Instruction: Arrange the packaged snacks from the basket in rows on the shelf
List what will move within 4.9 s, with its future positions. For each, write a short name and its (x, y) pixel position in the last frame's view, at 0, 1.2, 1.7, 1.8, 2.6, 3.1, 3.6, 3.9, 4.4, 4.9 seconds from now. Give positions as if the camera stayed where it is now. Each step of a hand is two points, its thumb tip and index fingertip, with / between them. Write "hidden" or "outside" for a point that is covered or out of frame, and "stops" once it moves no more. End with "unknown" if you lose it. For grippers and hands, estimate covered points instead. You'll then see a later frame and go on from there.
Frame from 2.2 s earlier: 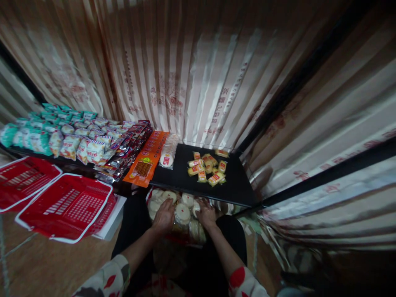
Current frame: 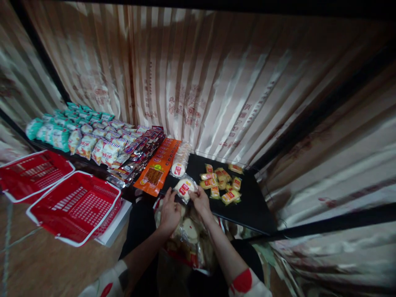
round white cake packet with red label: (185, 189) (177, 172) (177, 170) (177, 170) (177, 171) (177, 171) (177, 171) (177, 171) (177, 171) hidden
round white cake packet with red label: hidden hidden hidden hidden hidden hidden (182, 219) (182, 217) (180, 201) (176, 177)
left hand: (176, 205)/(176, 192) (175, 189)/(178, 178) (176, 189)/(179, 177) (178, 190)/(182, 180) (194, 264)/(200, 258) (178, 223)/(180, 210) (179, 218)/(183, 218) (181, 211)/(183, 211) (172, 202)/(174, 192) (174, 193)/(176, 181)
right hand: (188, 191)/(191, 188) (182, 174)/(185, 168) (183, 173)/(191, 169) (183, 175)/(191, 169) (189, 226)/(182, 227) (189, 225)/(185, 215) (186, 222)/(182, 213) (187, 219)/(184, 214) (184, 205)/(183, 202) (180, 181)/(181, 181)

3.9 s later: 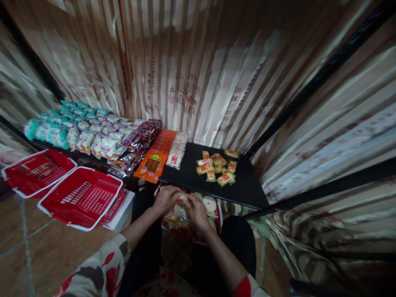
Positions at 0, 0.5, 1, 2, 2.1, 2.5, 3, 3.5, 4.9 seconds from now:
round white cake packet with red label: (181, 199) (178, 186) (174, 164) (174, 162) (174, 161) (173, 163) (173, 163) (173, 163) hidden
round white cake packet with red label: hidden hidden hidden hidden hidden (190, 207) (190, 210) (192, 210) (172, 166)
left hand: (180, 194)/(182, 194) (171, 186)/(172, 178) (173, 179)/(174, 168) (174, 177)/(175, 167) (174, 177)/(175, 168) (184, 204)/(191, 200) (188, 221)/(193, 214) (188, 206)/(192, 204) (172, 178)/(174, 169)
right hand: (185, 200)/(183, 197) (183, 188)/(182, 186) (178, 168)/(179, 168) (179, 166)/(181, 164) (180, 167)/(182, 165) (199, 206)/(195, 203) (196, 217)/(193, 210) (197, 209)/(195, 205) (177, 170)/(177, 171)

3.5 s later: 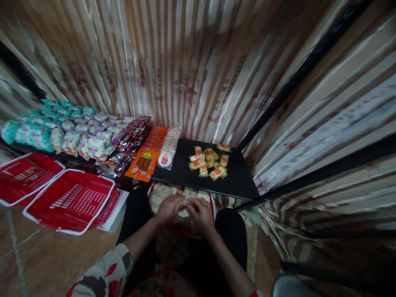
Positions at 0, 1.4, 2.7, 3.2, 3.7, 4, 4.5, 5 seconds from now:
round white cake packet with red label: (184, 206) (165, 164) stops
round white cake packet with red label: hidden hidden hidden (190, 195) (189, 195) (193, 192) (199, 195) (198, 167)
left hand: (181, 202)/(185, 199) (164, 176)/(166, 166) (180, 205)/(187, 197) (186, 197)/(189, 193) (184, 194)/(187, 189) (187, 187)/(187, 184) (191, 188)/(190, 186) (191, 165)/(190, 161)
right hand: (190, 205)/(188, 200) (169, 167)/(169, 168) (200, 202)/(196, 197) (193, 196)/(189, 193) (190, 202)/(188, 194) (196, 197)/(193, 191) (205, 190)/(201, 189) (203, 161)/(200, 162)

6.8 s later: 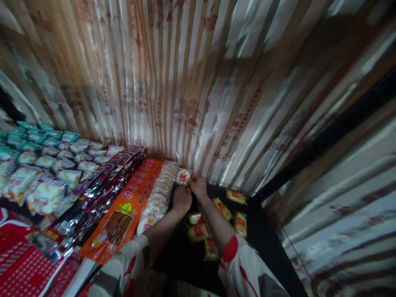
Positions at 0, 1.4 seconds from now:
round white cake packet with red label: (183, 177) (181, 185)
left hand: (187, 189)/(187, 187) outside
right hand: (191, 180)/(190, 176) outside

